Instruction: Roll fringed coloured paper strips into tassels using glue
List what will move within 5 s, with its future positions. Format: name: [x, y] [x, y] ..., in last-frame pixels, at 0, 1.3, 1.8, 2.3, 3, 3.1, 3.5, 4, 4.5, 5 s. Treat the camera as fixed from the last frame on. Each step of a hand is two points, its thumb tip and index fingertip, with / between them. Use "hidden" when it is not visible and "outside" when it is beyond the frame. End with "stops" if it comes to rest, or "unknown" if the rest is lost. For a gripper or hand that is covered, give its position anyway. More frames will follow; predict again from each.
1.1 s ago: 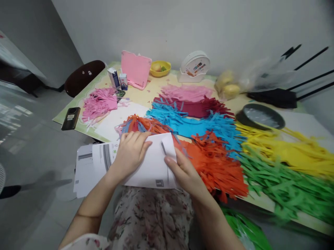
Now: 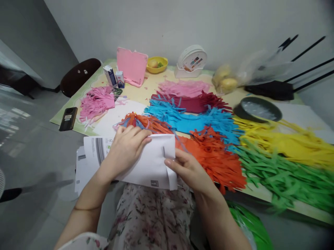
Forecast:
white packaging box with tassel picture: [140, 164] [98, 182] [98, 163] [99, 164] [99, 164] [99, 165] [99, 164] [99, 164] [97, 164] [84, 167]
left hand: [151, 139]/[151, 137] [95, 162]/[102, 167] [103, 148]/[105, 153] [107, 147]/[106, 154] [107, 147]/[107, 153] [107, 147]/[107, 152] [106, 147]/[108, 152] [106, 146]/[105, 153] [103, 145]/[106, 150] [59, 148]/[71, 149]
right hand: [163, 160]/[154, 150] [108, 169]/[114, 178] [110, 120]/[107, 117] [111, 128]/[108, 127] [109, 122]/[106, 119] [110, 120]/[108, 117] [110, 120]/[107, 118] [105, 118]/[104, 118] [104, 118]/[102, 114] [78, 146]/[80, 136]

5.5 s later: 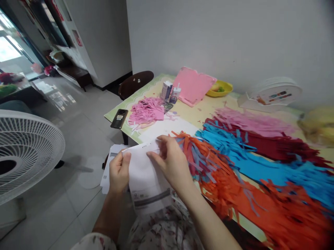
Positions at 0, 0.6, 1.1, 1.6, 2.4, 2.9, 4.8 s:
white packaging box with tassel picture: [148, 178] [143, 138] [140, 142] [150, 134] [150, 132] [157, 135] [166, 213]
multicoloured bundle of fringed paper: [196, 156] [196, 156] [198, 157] [201, 169] [192, 171] [186, 165] [217, 221]
left hand: [128, 153]/[131, 159] [129, 140]/[124, 132] [129, 139]/[118, 133] [159, 158]/[160, 147] [153, 150]/[158, 146] [161, 156]/[169, 152] [172, 202]/[168, 190]
right hand: [150, 152]/[155, 141] [151, 159]/[143, 146] [183, 153]/[178, 144] [197, 180]/[184, 163] [178, 171]/[169, 163] [168, 161]/[162, 155] [175, 234]/[157, 224]

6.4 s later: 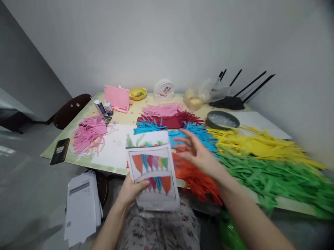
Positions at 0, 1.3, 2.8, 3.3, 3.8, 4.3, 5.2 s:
white packaging box with tassel picture: [152, 172] [169, 165] [168, 184] [168, 184] [164, 181] [168, 194] [168, 202]
multicoloured bundle of fringed paper: [144, 142] [154, 139] [158, 160] [162, 158] [165, 157] [167, 163] [166, 169]
left hand: [151, 181]/[147, 165] [157, 174]/[154, 170] [164, 196]/[160, 186] [164, 195]/[160, 185] [160, 190]/[156, 183] [150, 169]/[148, 160] [151, 169]/[151, 165]
right hand: [171, 158]/[169, 138] [174, 176]/[175, 170] [167, 158]/[160, 154] [170, 162]/[166, 165] [188, 164]/[190, 151] [189, 173]/[187, 170] [185, 174]/[182, 170]

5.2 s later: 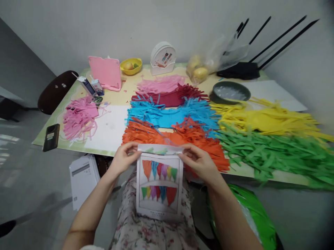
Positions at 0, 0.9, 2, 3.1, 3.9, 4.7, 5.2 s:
white packaging box with tassel picture: [159, 183] [160, 185] [161, 189] [162, 189] [163, 190] [146, 188] [104, 181]
left hand: [142, 152]/[143, 147] [147, 152]/[151, 150] [148, 156]/[153, 155] [162, 158]/[166, 158] [158, 166]/[166, 160] [144, 170]/[150, 164] [102, 178]/[108, 170]
right hand: [179, 155]/[176, 151] [176, 155]/[169, 154] [179, 159]/[172, 160] [180, 160]/[173, 161] [184, 165]/[173, 163] [158, 166]/[154, 165] [117, 167]/[110, 167]

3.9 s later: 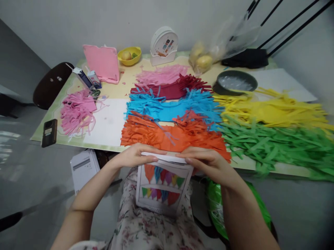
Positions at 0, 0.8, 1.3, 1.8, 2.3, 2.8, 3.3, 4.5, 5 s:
white packaging box with tassel picture: [163, 184] [146, 182] [103, 177] [99, 173] [101, 173] [101, 177] [99, 178] [99, 179] [95, 181]
left hand: [157, 161]/[166, 154] [143, 165]/[150, 159] [101, 173]/[107, 165] [107, 158]/[111, 158] [109, 159]/[112, 159] [110, 160]/[113, 161] [108, 161]/[112, 162] [108, 161]/[111, 161] [102, 162]/[106, 160]
right hand: [185, 160]/[173, 158] [158, 160]/[153, 160] [115, 162]/[108, 162] [114, 144]/[111, 140] [120, 143]/[117, 140] [110, 146]/[107, 144] [119, 141]/[116, 136] [119, 137]/[115, 136] [120, 136]/[124, 129]

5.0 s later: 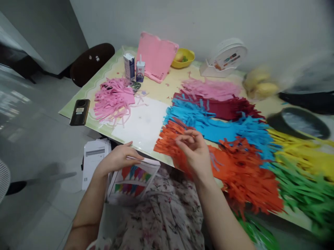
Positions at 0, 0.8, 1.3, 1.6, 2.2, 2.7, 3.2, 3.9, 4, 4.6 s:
white packaging box with tassel picture: [131, 181] [226, 225] outside hidden hidden hidden hidden hidden hidden hidden
orange fringed paper sheets: [219, 162] [219, 162] [219, 162] [219, 162] [219, 162] [218, 156] [226, 160] stops
left hand: [142, 161]/[144, 160] [224, 183]/[229, 181] [311, 230]/[310, 226] unknown
right hand: [179, 141]/[186, 135] [243, 187]/[250, 181] outside/[318, 231] unknown

